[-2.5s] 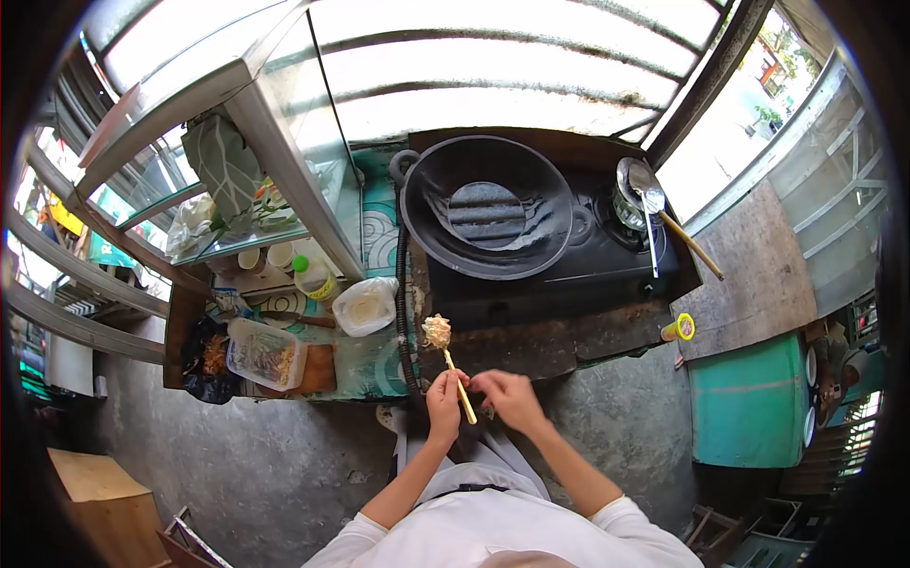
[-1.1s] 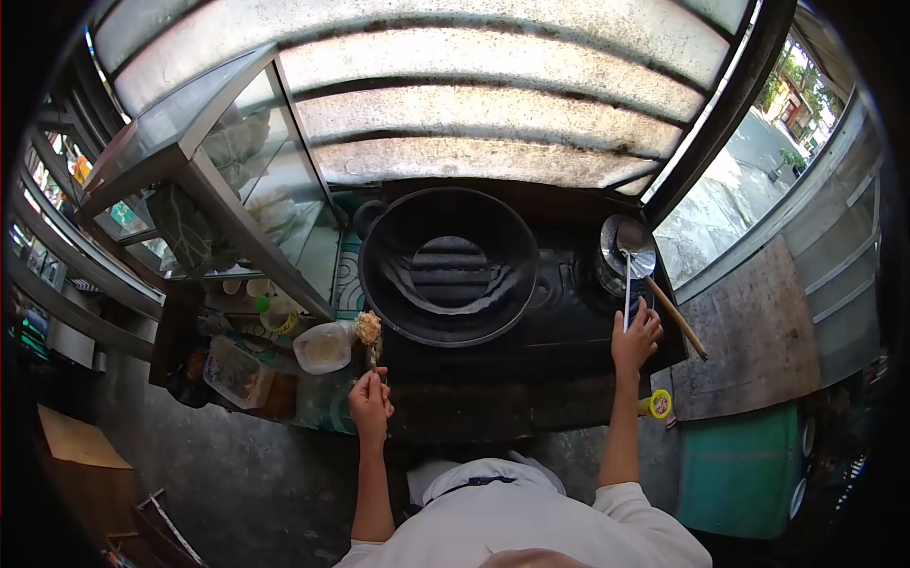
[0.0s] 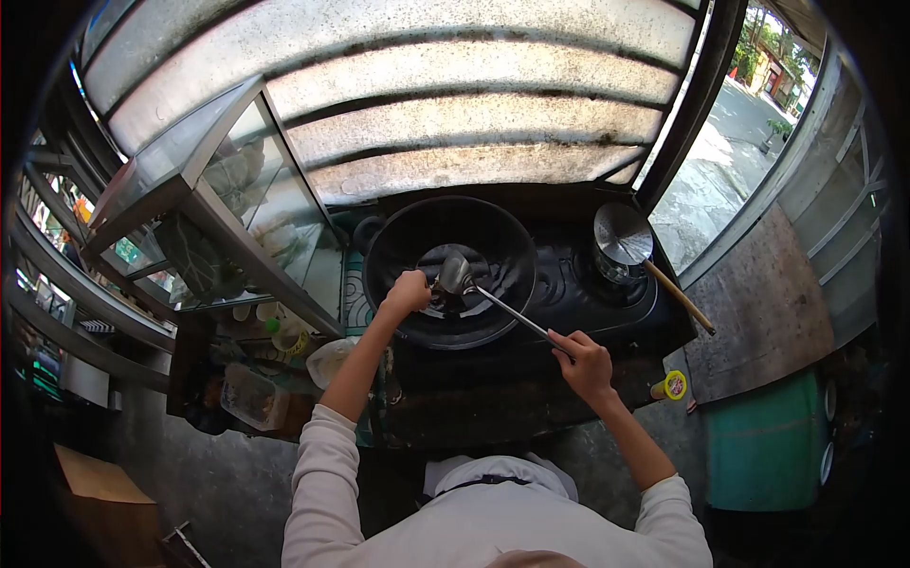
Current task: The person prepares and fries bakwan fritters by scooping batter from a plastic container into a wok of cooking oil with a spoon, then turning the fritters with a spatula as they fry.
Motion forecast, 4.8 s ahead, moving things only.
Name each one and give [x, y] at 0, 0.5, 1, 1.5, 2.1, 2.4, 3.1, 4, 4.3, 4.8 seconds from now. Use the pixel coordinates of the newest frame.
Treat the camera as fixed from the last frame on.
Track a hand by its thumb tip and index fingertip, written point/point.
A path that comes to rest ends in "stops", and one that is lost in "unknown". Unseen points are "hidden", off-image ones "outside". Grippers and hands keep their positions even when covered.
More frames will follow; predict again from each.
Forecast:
right hand: [557, 352]/[552, 333] [556, 352]/[549, 335] [553, 345]/[542, 328] [551, 347]/[537, 326] [545, 340]/[532, 319] [541, 337]/[531, 318] [537, 350]/[524, 328] [532, 344]/[527, 328] [545, 342]/[536, 325] [549, 346]/[538, 327]

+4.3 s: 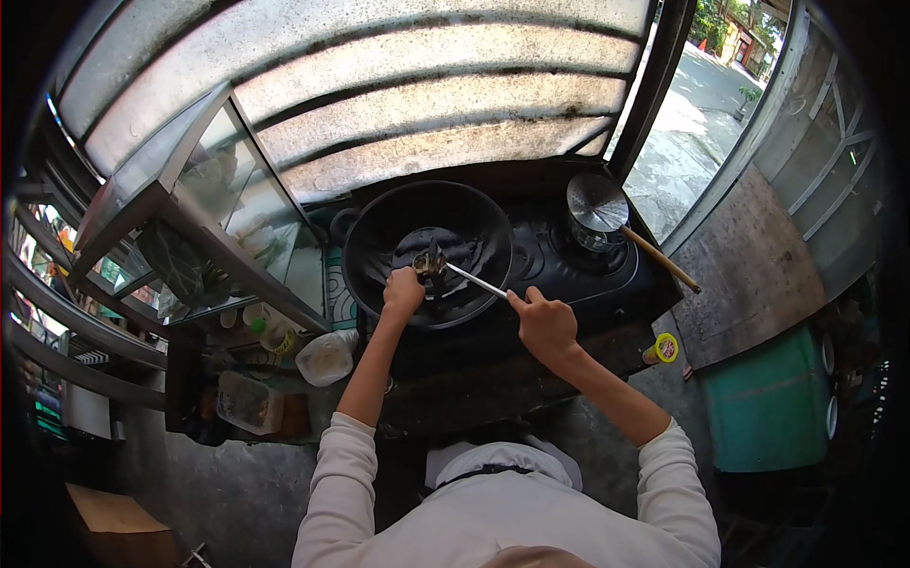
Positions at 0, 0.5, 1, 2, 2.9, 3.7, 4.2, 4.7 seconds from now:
long metal spatula: [479, 283] [485, 282] [486, 281] [498, 279] [492, 280] [495, 280] [496, 281] [505, 271]
right hand: [525, 310]/[514, 294] [530, 314]/[517, 296] [533, 311]/[521, 296] [539, 313]/[533, 295] [536, 314]/[528, 296] [540, 315]/[533, 297] [540, 315]/[534, 297] [546, 304]/[544, 286]

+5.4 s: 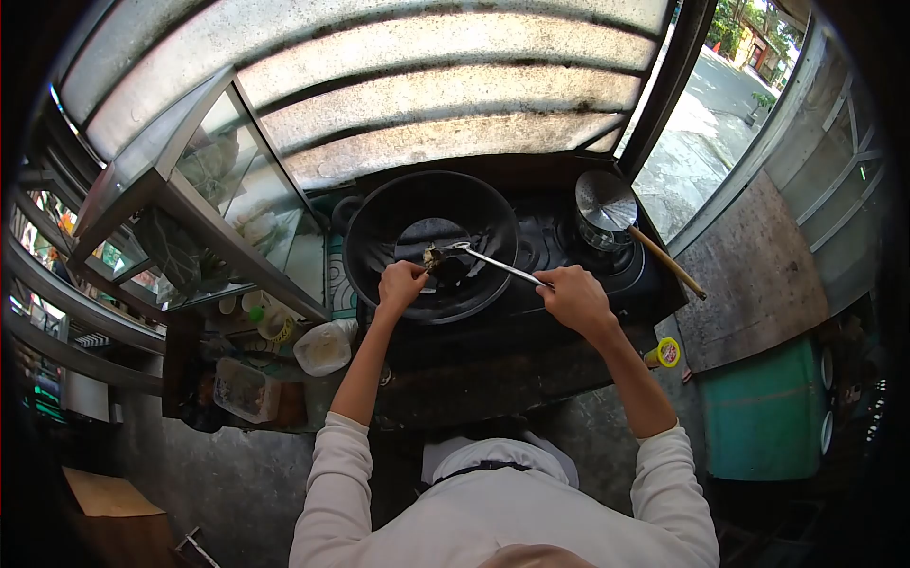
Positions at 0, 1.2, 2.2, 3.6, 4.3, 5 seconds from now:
gold metal spoon: [424, 271] [416, 262] [406, 266] [278, 435] [237, 443] [246, 425]
long metal spatula: [503, 266] [506, 264] [503, 274] [437, 308] [599, 269] [597, 240]
left hand: [426, 276]/[422, 270] [411, 267]/[411, 271] [403, 267]/[404, 272] [278, 443]/[288, 435] [238, 451]/[247, 447] [245, 428]/[253, 422]
right hand: [542, 288]/[539, 278] [549, 294]/[548, 281] [539, 305]/[538, 289] [481, 353]/[469, 361] [599, 296]/[601, 288] [630, 258]/[610, 256]

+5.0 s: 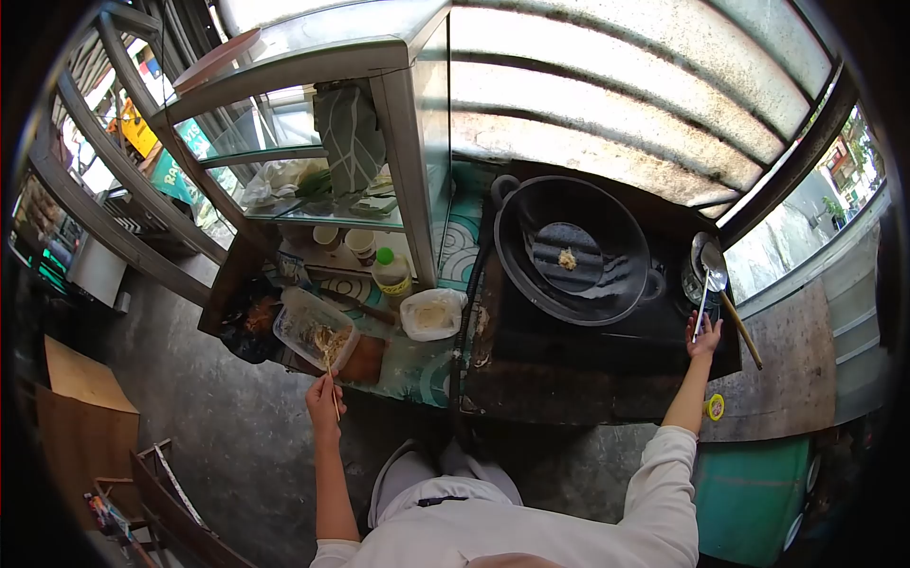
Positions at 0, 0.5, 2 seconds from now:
left hand: [328, 376]/[338, 372] [344, 369]/[351, 367] [305, 348]/[304, 337]
right hand: [722, 318]/[705, 311] [665, 320]/[669, 308] [326, 393]/[323, 373]

